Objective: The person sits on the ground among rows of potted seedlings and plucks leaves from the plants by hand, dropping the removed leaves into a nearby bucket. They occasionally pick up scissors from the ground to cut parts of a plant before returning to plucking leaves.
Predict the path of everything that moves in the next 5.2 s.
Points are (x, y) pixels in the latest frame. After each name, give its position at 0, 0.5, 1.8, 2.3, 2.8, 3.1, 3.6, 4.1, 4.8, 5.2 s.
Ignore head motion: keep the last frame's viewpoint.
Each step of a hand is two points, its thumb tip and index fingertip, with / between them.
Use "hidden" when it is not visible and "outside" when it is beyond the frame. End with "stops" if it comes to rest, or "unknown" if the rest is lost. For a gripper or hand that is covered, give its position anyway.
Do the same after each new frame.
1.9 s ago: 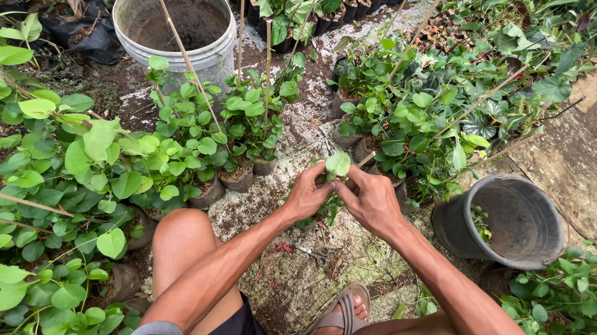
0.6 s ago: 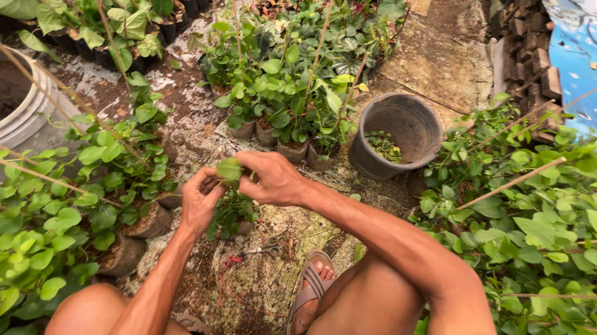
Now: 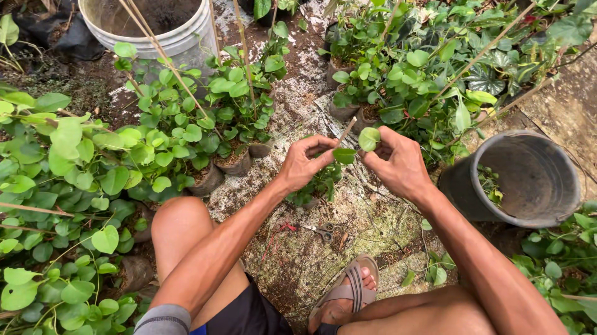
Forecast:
potted vine seedling with a wooden stake: (328, 175) (332, 172) (327, 168) (325, 167) stops
left hand: (336, 155)/(339, 145) (338, 156)/(340, 150) (339, 154)/(341, 147) (338, 154)/(338, 148) (335, 151)/(335, 144) (326, 146)/(326, 118) (335, 128)/(337, 113) (327, 122)/(336, 117) (331, 129)/(337, 120) (336, 132)/(341, 120)
right hand: (366, 154)/(367, 145) (354, 154)/(354, 146) (353, 137)/(350, 128) (349, 133)/(347, 130) (343, 139)/(341, 127) (339, 136)/(338, 125) (335, 132)/(334, 123) (332, 136)/(333, 126) (336, 135)/(337, 128) (341, 135)/(340, 128)

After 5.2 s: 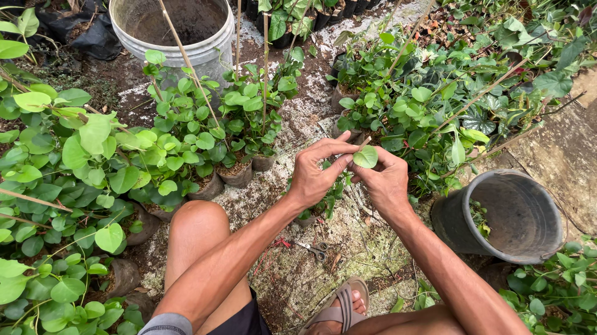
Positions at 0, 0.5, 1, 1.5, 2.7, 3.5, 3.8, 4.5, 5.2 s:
small metal scissors: (314, 248) (314, 248) (314, 248) (314, 248) hidden (325, 226) (318, 245) (331, 235) (347, 224)
left hand: (350, 159)/(356, 148) (349, 160)/(356, 148) (356, 171)/(363, 155) (336, 155)/(339, 141) (339, 179)/(345, 171) (332, 168)/(333, 152) (313, 171)/(314, 162) (349, 231)/(352, 207) (345, 206)/(339, 181)
right hand: (353, 161)/(352, 154) (360, 163)/(361, 151) (377, 163)/(377, 154) (384, 181)/(395, 169) (317, 216)/(318, 212) (319, 224)/(321, 220) (327, 233)/(328, 233) (320, 259)/(319, 246) (340, 232)/(342, 221)

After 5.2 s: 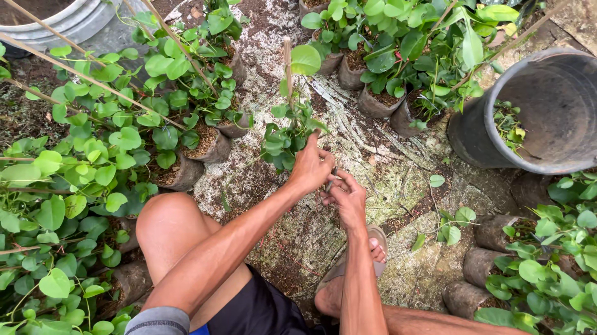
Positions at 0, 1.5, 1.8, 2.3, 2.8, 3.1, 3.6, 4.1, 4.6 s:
small metal scissors: (328, 185) (322, 168) (324, 162) (325, 158) (325, 156) (327, 161) (344, 186) hidden hidden
left hand: (327, 159)/(316, 130) (320, 157)/(318, 135) (320, 166)/(318, 137) (321, 165)/(320, 138) (321, 165)/(319, 142) (321, 164)/(319, 134) (320, 205)/(328, 191) (275, 182)/(281, 172) (281, 180)/(288, 168)
right hand: (332, 186)/(334, 172) (316, 180)/(325, 164) (319, 178)/(327, 161) (318, 176)/(326, 156) (317, 173)/(324, 158) (323, 174)/(331, 159) (349, 194)/(350, 191) (292, 183)/(294, 160) (308, 158)/(311, 158)

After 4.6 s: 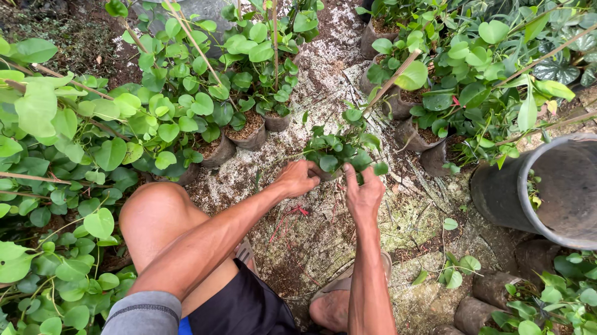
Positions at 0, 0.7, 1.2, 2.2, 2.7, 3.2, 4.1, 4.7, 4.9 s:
potted vine seedling with a wooden stake: (341, 149) (342, 148) (339, 147) (337, 137) (340, 135) (340, 135) (338, 134) (340, 144) (343, 144)
left hand: (312, 183)/(320, 174) (317, 164)/(314, 146) (315, 149)/(318, 143) (321, 122)/(323, 117) (330, 117)/(330, 113) (329, 117)/(330, 113) (330, 118)/(330, 113) (338, 132)/(342, 125) (344, 139)/(347, 128)
right hand: (349, 170)/(349, 171) (363, 172)/(357, 170) (353, 193)/(343, 182) (325, 148)/(337, 127) (312, 166)/(316, 156) (315, 157)/(338, 146) (313, 158)/(339, 144) (296, 189)/(302, 168) (331, 174)/(335, 162)

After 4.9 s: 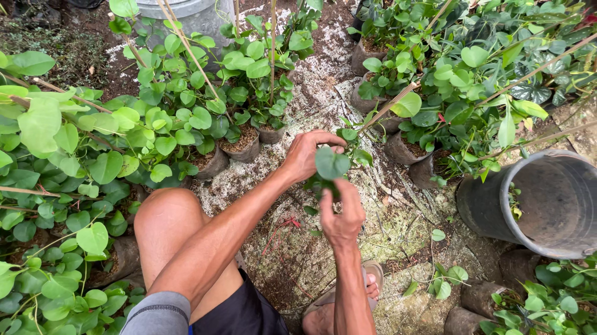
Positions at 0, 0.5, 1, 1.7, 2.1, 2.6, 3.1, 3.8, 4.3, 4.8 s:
left hand: (340, 155)/(343, 145) (348, 155)/(352, 148) (349, 147)/(346, 131) (347, 139)/(358, 124) (348, 133)/(354, 123) (349, 133)/(354, 123) (347, 138)/(351, 122) (336, 132)/(342, 120) (313, 145)/(318, 136) (310, 155)/(315, 147)
right hand: (328, 189)/(332, 177) (357, 160)/(357, 147) (379, 139)/(380, 134) (368, 129)/(371, 124) (360, 136)/(363, 127) (360, 139)/(360, 130) (357, 140)/(357, 131) (377, 148)/(380, 137) (343, 210)/(340, 186) (347, 179)/(345, 176)

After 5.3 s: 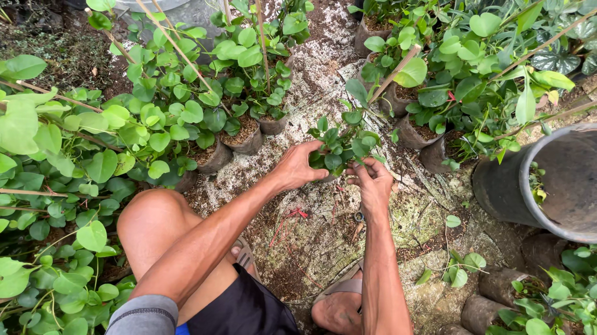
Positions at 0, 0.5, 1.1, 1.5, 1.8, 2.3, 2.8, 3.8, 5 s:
potted vine seedling with a wooden stake: (343, 147) (337, 146) (343, 142) (343, 141) (340, 137) stops
left hand: (323, 175)/(326, 155) (324, 185)/(319, 178) (329, 154)/(328, 147) (336, 155)/(343, 147) (330, 163)/(340, 143) (334, 157)/(340, 150) (334, 159)/(339, 148) (334, 157)/(338, 147) (333, 154)/(338, 145)
right hand: (357, 163)/(356, 159) (350, 160)/(349, 155) (346, 165)/(346, 161) (338, 171)/(339, 166) (339, 167)/(338, 154) (350, 160)/(348, 155) (343, 154)/(345, 150) (360, 154)/(362, 154) (366, 142)/(371, 143)

